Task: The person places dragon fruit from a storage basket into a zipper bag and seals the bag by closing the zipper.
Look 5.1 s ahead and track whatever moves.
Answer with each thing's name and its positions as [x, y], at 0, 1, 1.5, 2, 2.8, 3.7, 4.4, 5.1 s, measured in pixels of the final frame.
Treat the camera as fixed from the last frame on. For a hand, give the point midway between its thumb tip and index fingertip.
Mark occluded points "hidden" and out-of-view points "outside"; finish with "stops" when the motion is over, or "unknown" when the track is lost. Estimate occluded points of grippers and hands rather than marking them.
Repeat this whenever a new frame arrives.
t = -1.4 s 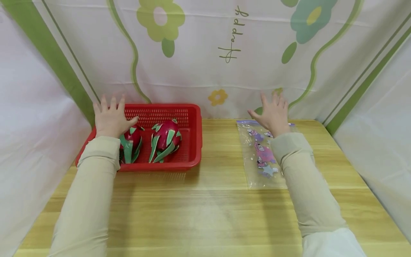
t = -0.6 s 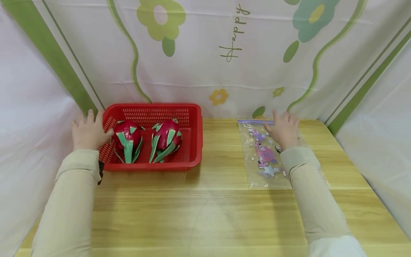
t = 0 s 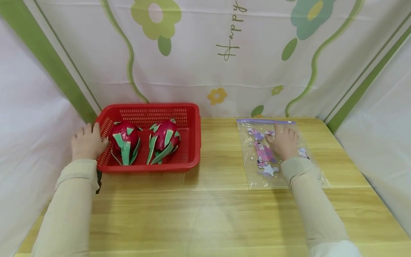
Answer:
right hand: [272, 130] [268, 142] [268, 142] [268, 142] [274, 140] [272, 144] [274, 146] [280, 145]

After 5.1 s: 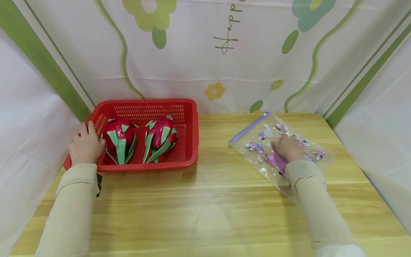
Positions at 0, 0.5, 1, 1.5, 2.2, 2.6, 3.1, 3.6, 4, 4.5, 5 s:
right hand: [280, 141] [278, 140] [276, 145] [273, 145] [272, 144] [273, 143] [273, 143] [272, 143] [273, 141] stops

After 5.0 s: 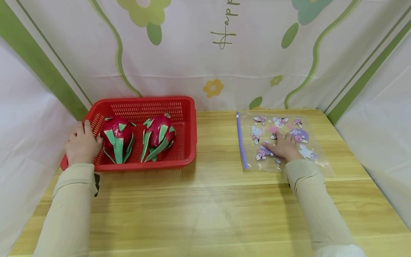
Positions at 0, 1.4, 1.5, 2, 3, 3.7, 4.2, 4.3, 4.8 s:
clear printed zipper bag: [281, 141] [278, 140] [278, 140] [277, 139] [277, 137] [274, 134] stops
right hand: [272, 137] [245, 138] [242, 139] [240, 142] [244, 143] [246, 138] [246, 136] [246, 133] [248, 126]

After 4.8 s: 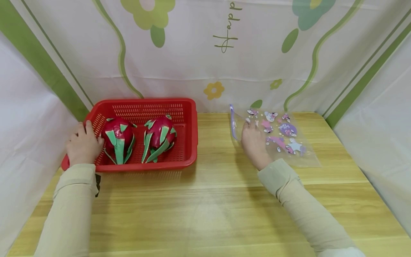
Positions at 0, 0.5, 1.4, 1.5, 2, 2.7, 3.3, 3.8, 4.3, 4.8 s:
clear printed zipper bag: [272, 136] [272, 134] [265, 132] [264, 132] [260, 130] [260, 130] [262, 132] stops
left hand: [90, 128] [90, 128] [89, 129] [90, 129] [90, 129] [88, 129] [93, 131] [95, 134] [115, 122] [159, 126]
right hand: [249, 129] [246, 127] [238, 127] stops

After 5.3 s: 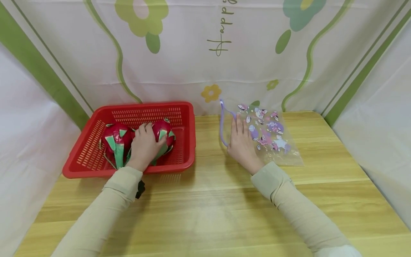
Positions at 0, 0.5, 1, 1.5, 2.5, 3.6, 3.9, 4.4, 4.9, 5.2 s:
red dragon fruit: [161, 137] [161, 137] [160, 136] [160, 136] [161, 135] [154, 121] [160, 115] [179, 112] [199, 117] [209, 121]
left hand: [157, 130] [157, 130] [159, 135] [157, 134] [156, 135] [145, 123] [151, 116] [169, 114] [190, 121] [200, 125]

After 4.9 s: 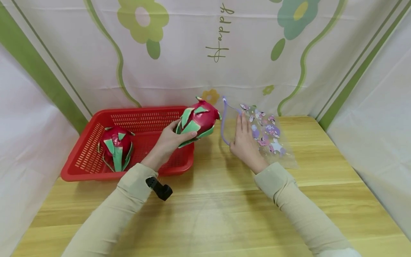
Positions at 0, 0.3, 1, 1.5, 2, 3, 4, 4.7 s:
clear printed zipper bag: [259, 132] [256, 133] [254, 133] [254, 133] [254, 130] [257, 127] [251, 138] [253, 139]
red dragon fruit: [198, 121] [207, 125] [214, 129] [214, 129] [214, 128] [216, 127] [215, 137] [216, 136]
left hand: [189, 124] [199, 128] [205, 132] [205, 129] [206, 126] [200, 123] [209, 129] [209, 131]
right hand: [237, 129] [234, 130] [230, 130] [231, 129] [228, 130] [230, 137] [222, 141] [225, 142]

